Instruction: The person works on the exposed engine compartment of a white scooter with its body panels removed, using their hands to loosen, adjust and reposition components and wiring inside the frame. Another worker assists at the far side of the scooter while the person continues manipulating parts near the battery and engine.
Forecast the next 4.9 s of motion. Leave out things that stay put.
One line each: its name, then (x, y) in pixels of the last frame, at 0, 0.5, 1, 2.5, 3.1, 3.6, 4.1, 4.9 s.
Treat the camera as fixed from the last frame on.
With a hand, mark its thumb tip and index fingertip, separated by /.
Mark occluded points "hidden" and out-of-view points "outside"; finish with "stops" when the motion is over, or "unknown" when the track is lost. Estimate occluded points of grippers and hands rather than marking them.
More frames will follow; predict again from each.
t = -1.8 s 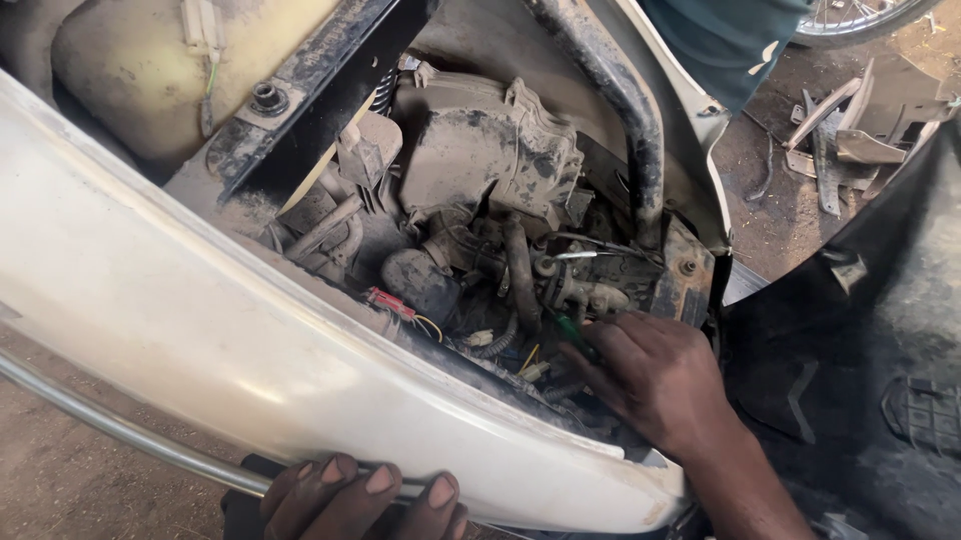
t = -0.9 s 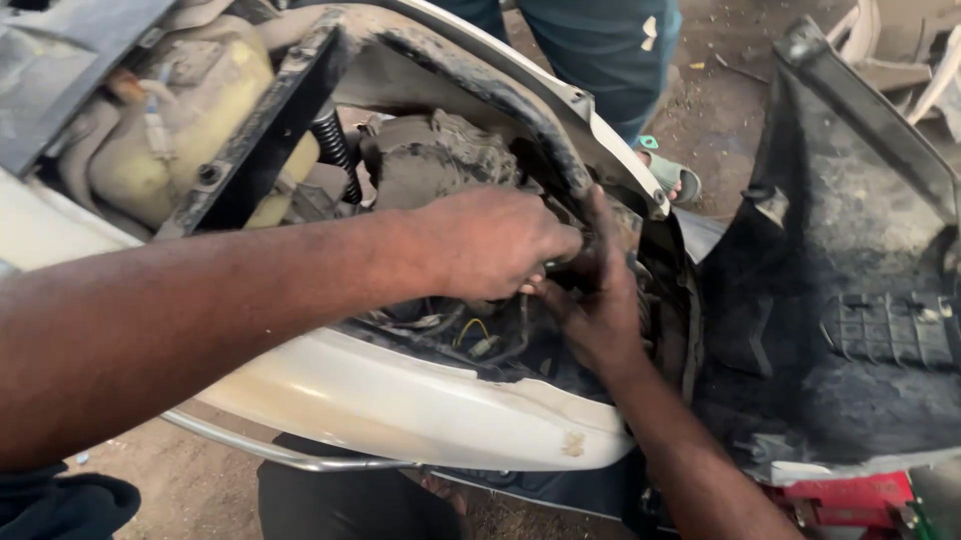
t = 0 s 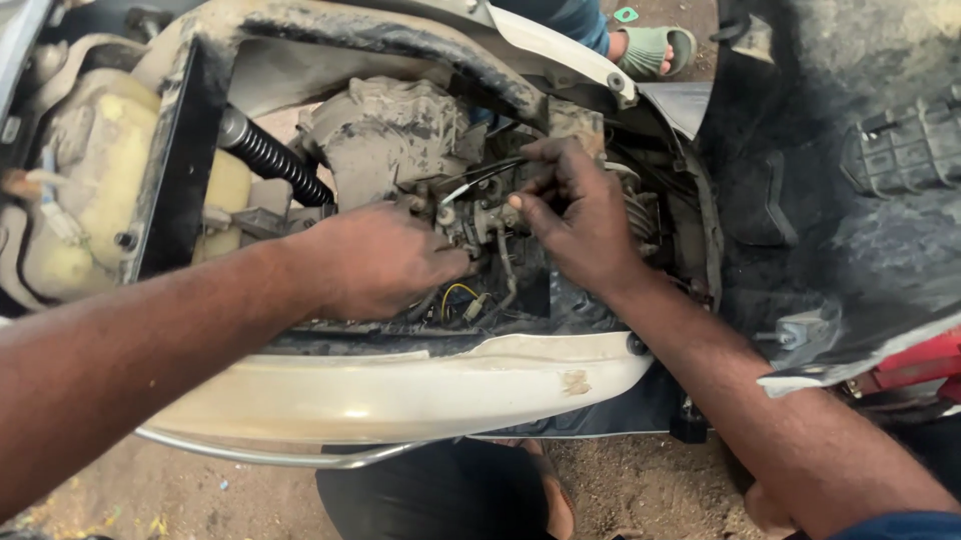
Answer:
small green-handled screwdriver: hidden hidden hidden hidden (467, 264) (458, 295) (454, 286) (455, 280)
left hand: (426, 268)/(451, 262) (415, 288)/(449, 271) (428, 295)/(445, 282) (426, 294)/(458, 276) (418, 293)/(469, 286) (448, 313)/(471, 297) (448, 305)/(471, 281) (451, 295)/(479, 273)
right hand: (514, 200)/(525, 154) (514, 199)/(523, 159) (517, 196)/(523, 163) (522, 201)/(530, 165) (520, 199)/(529, 166) (522, 199)/(532, 170) (520, 201)/(527, 171) (517, 203)/(525, 176)

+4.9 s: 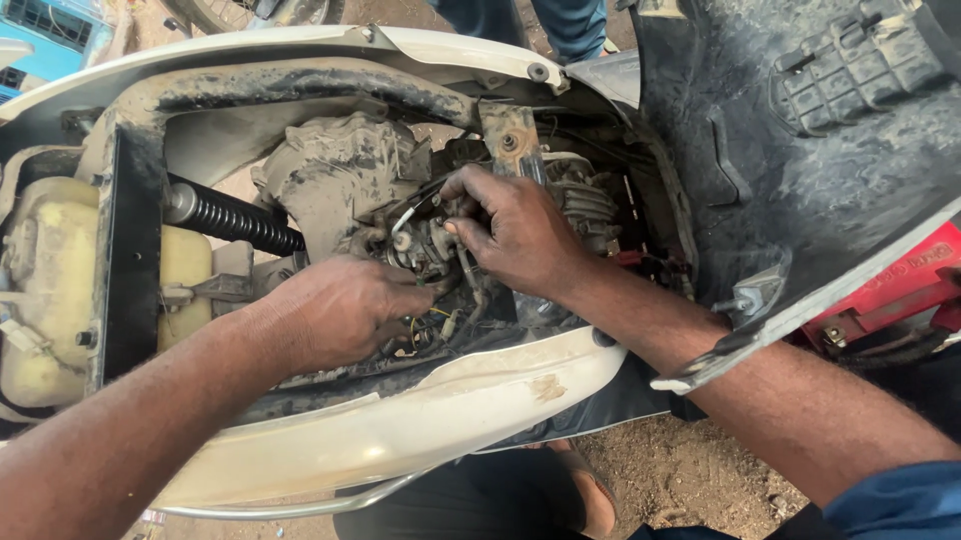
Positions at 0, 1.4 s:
left hand: (406, 334)/(432, 305) (401, 308)/(422, 293)
right hand: (449, 229)/(448, 201) (390, 304)/(396, 270)

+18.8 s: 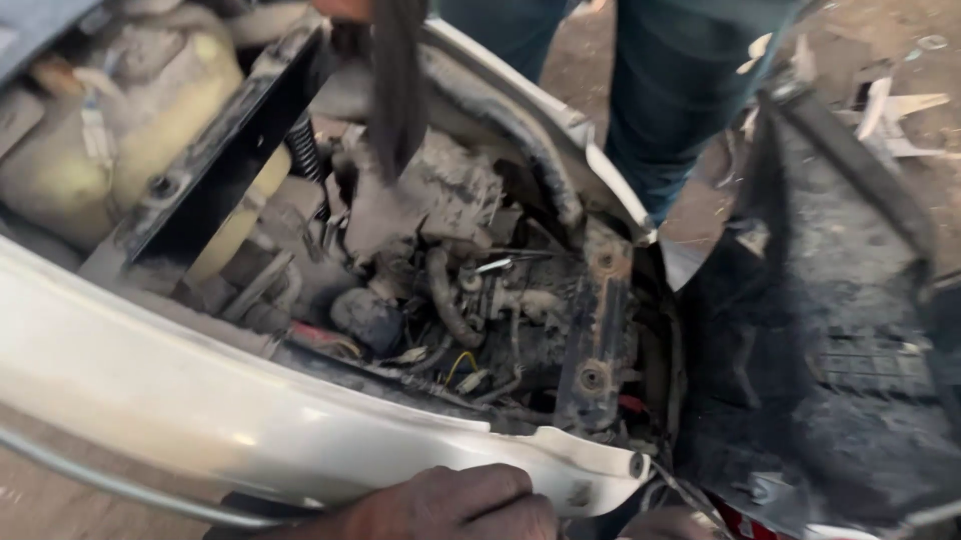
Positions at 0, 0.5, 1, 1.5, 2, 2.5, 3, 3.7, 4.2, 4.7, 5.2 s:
left hand: outside/(517, 535) (545, 499)/(588, 462) (555, 444)/(582, 409) (496, 304)/(494, 305) (463, 309)/(463, 304) stops

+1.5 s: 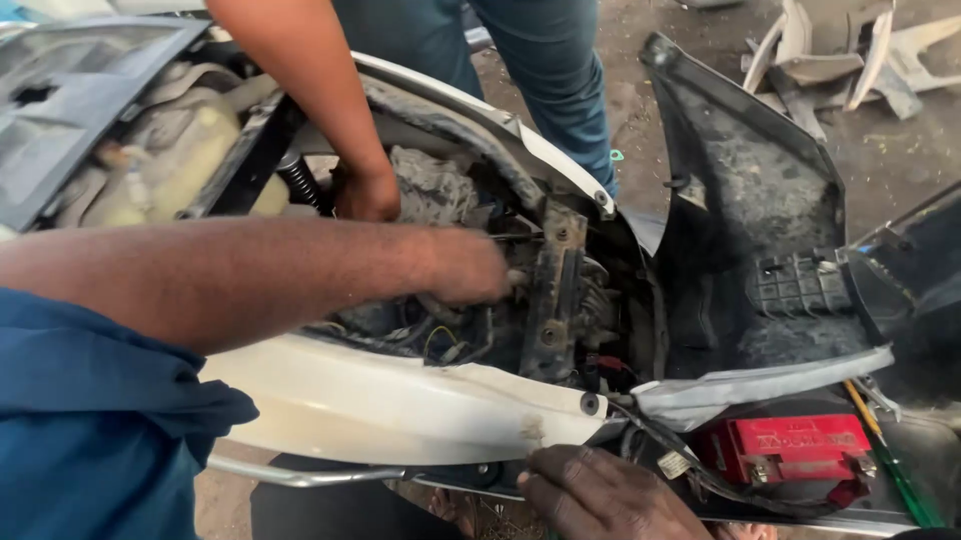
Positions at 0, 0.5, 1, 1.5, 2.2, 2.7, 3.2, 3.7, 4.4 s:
left hand: (475, 290)/(477, 291) (451, 299)/(452, 295) stops
right hand: (551, 513)/(531, 477) (534, 502)/(523, 481) (551, 504)/(528, 477) (550, 505)/(527, 472) (539, 504)/(522, 473) (541, 508)/(523, 476) (540, 506)/(527, 477) (537, 507)/(521, 477) (548, 516)/(531, 482)

